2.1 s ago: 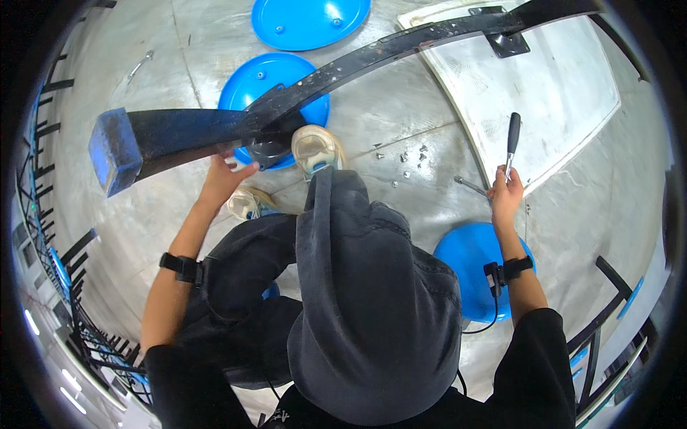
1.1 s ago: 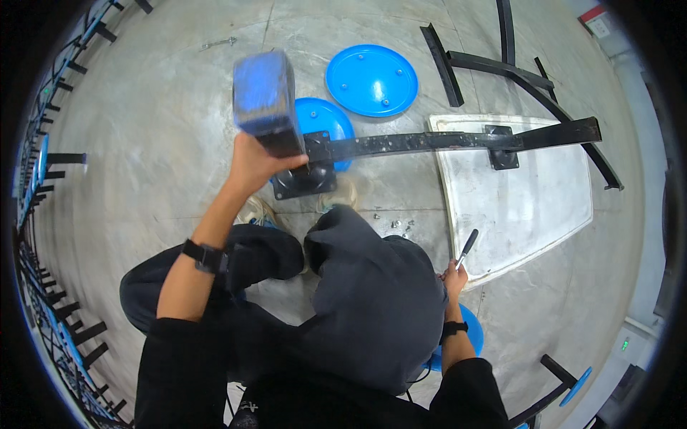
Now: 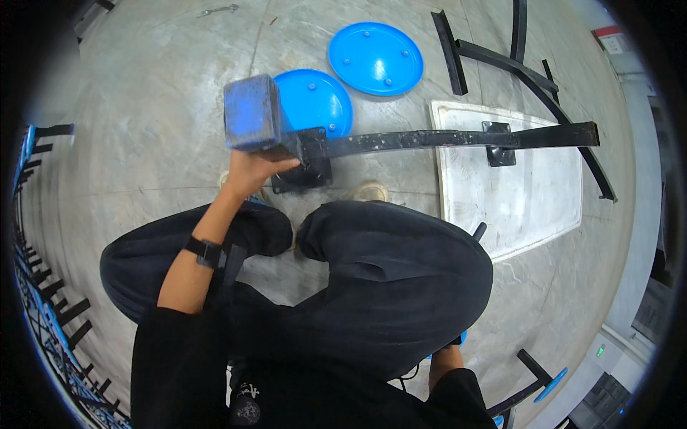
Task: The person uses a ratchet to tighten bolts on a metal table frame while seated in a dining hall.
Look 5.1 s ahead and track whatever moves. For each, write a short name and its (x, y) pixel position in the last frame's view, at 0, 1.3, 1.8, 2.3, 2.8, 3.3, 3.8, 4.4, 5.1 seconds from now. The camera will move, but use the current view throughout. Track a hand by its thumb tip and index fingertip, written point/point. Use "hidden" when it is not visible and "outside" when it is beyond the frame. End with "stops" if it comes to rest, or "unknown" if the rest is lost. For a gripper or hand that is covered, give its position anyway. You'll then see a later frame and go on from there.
chrome ratchet wrench with black grip: (479, 233) (356, 58) (338, 21) (496, 210) (453, 235) (452, 233) (504, 218) (452, 8) (207, 106)
black metal table frame with blue-capped leg: (370, 142) (343, 147) (336, 134) (373, 107) (398, 125) stops
left hand: (296, 165)/(285, 141) (283, 183)/(275, 179) (270, 180)/(258, 163) (256, 130)/(252, 115) (205, 139)/(193, 160) (132, 68)/(133, 70) (340, 204)/(347, 159) (377, 69)/(377, 38) (188, 48)/(206, 17)
right hand: (461, 276)/(458, 276) (346, 60)/(344, 74) (323, 23)/(315, 44) (479, 212)/(472, 233) (443, 236)/(437, 249) (442, 239)/(435, 248) (508, 210)/(501, 217) outside (180, 69)/(177, 101)

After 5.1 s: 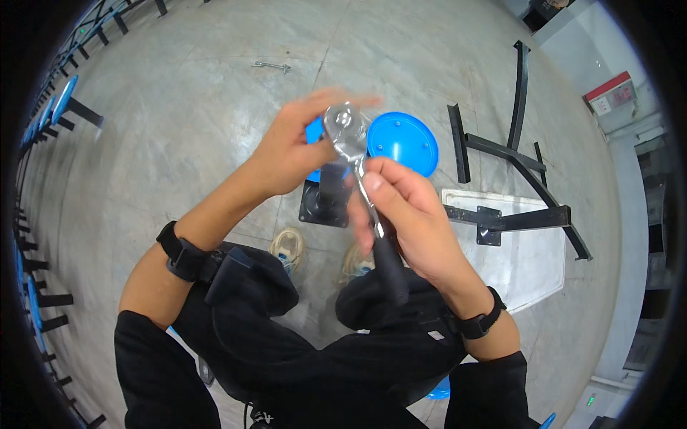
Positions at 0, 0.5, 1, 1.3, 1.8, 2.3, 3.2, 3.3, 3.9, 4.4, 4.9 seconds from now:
chrome ratchet wrench with black grip: (367, 198) (384, 179) (398, 210) (399, 210) (397, 190) (403, 204) (399, 176) (396, 175) (371, 220) (377, 230) (395, 184)
left hand: (349, 146)/(360, 125) (399, 189)/(403, 125) (392, 247)/(413, 152) (396, 235)/(416, 154) (395, 232)/(413, 152) (378, 210)/(396, 159) (368, 187)/(360, 181) (368, 182)/(358, 176) (366, 162)/(374, 151) (373, 163)/(376, 155) (373, 161)/(383, 157)
right hand: (372, 174)/(347, 186) (393, 179)/(361, 180) (423, 184)/(364, 197) (418, 193)/(376, 207) (409, 196)/(372, 202) (412, 222)/(381, 205) (418, 180)/(418, 169) (417, 183)/(417, 175) (395, 194)/(379, 192) (387, 185)/(362, 176) (397, 197)/(375, 186)

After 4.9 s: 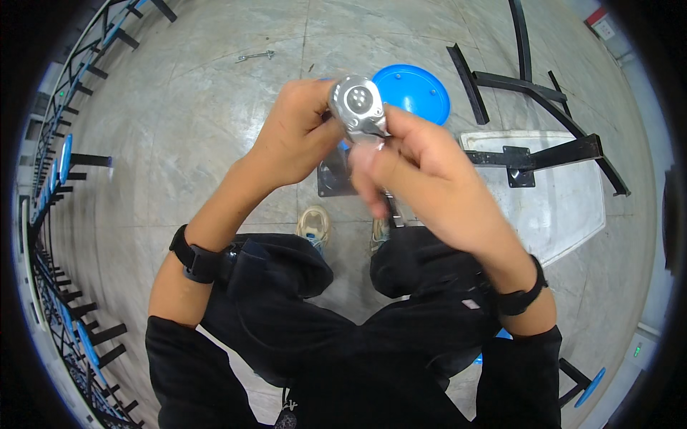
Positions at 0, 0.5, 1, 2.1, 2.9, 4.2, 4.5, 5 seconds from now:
chrome ratchet wrench with black grip: (370, 137) (342, 180) (352, 177) (349, 199) (358, 162) (359, 211) (343, 204) (370, 194)
left hand: (345, 119)/(355, 111) (350, 117)/(353, 112) (361, 103)/(340, 110) (367, 103)/(328, 130) (329, 136)/(329, 133) (358, 104)/(325, 123) (364, 103)/(329, 126) (363, 107)/(332, 134)
right hand: (362, 152)/(343, 146) (334, 192)/(332, 187) (339, 184)/(338, 180) (348, 145)/(307, 173) (359, 184)/(361, 177) (345, 176)/(326, 192) (333, 184)/(327, 193) (359, 166)/(347, 186)

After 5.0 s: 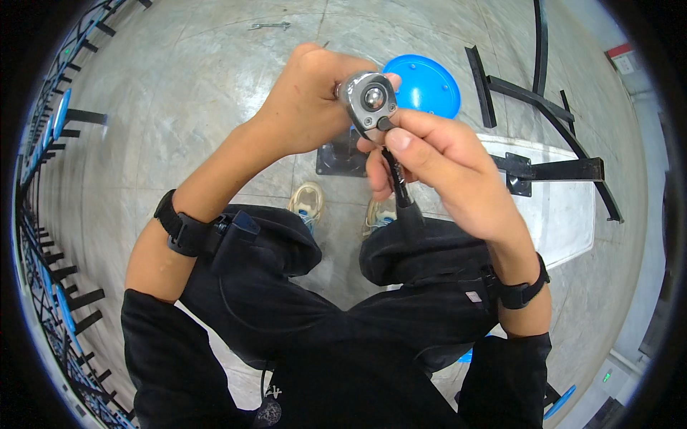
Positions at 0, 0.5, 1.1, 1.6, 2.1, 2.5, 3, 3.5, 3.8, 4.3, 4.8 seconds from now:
chrome ratchet wrench with black grip: (394, 172) (386, 141) (374, 157) (413, 126) (584, 197) (489, 241) (493, 243) (472, 243) (471, 243) (445, 222) (378, 175)
black metal table frame with blue-capped leg: (510, 168) (510, 168) (510, 168) (510, 168) (510, 168) (382, 128) (427, 162) (427, 162) (404, 166) (388, 171) (396, 156)
round blue plastic seat: (311, 90) (311, 90) (311, 90) (311, 90) (311, 90) (311, 90) (311, 90) (311, 90) (311, 90) (326, 94) (312, 103)
left hand: (398, 83)/(358, 105) (397, 82)/(364, 89) (357, 88)/(352, 90) (386, 143)/(367, 128) (305, 101)/(297, 85) (346, 156)/(342, 119) (339, 182)/(335, 165) (331, 181)/(324, 162) (304, 163)/(301, 169) (327, 131)/(313, 132) (302, 130)/(291, 127)
right hand: (393, 138)/(373, 158) (379, 164)/(382, 153) (359, 181)/(358, 159) (449, 127)/(440, 105) (580, 216)/(581, 218) (487, 247)/(485, 251) (489, 247)/(487, 248) (472, 242)/(468, 242) (461, 250)/(467, 245) (374, 166)/(375, 138) (371, 169)/(383, 123)

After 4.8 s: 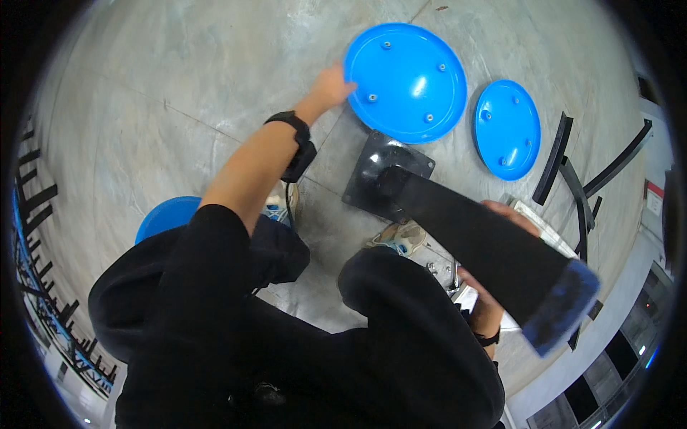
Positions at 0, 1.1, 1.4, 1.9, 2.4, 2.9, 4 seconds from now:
black metal table frame with blue-capped leg: (472, 236) (475, 223) (481, 228) (474, 225) (481, 229) (488, 230) (466, 190)
round blue plastic seat: (406, 83) (396, 160) (410, 164) (399, 162) (402, 163) (401, 166) (385, 162)
left hand: (355, 87)/(343, 75) (330, 161)/(328, 140) (339, 162)/(338, 139) (333, 159)/(331, 138) (330, 162)/(329, 141) (337, 169)/(334, 146) (343, 160)/(346, 151)
right hand: (453, 265)/(497, 209) (464, 222)/(464, 189) (474, 216)/(477, 184) (465, 217)/(467, 189) (460, 217)/(463, 192) (497, 239)/(505, 220) (472, 245)/(484, 234)

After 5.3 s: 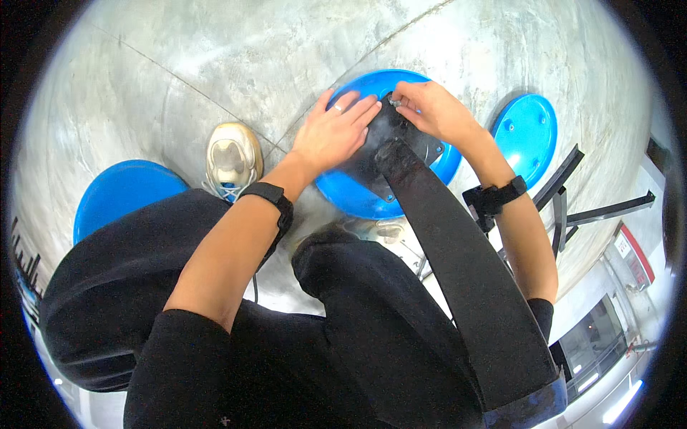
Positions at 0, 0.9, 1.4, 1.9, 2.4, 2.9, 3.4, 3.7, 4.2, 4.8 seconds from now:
right hand: (402, 109)/(400, 100) (393, 107)/(403, 101) (394, 108)/(396, 97) (391, 106)/(400, 97) (388, 101)/(404, 98) (391, 96)/(414, 101) (387, 101)/(403, 95) (384, 98)/(405, 99) (386, 96)/(407, 104) (385, 95)/(404, 97)

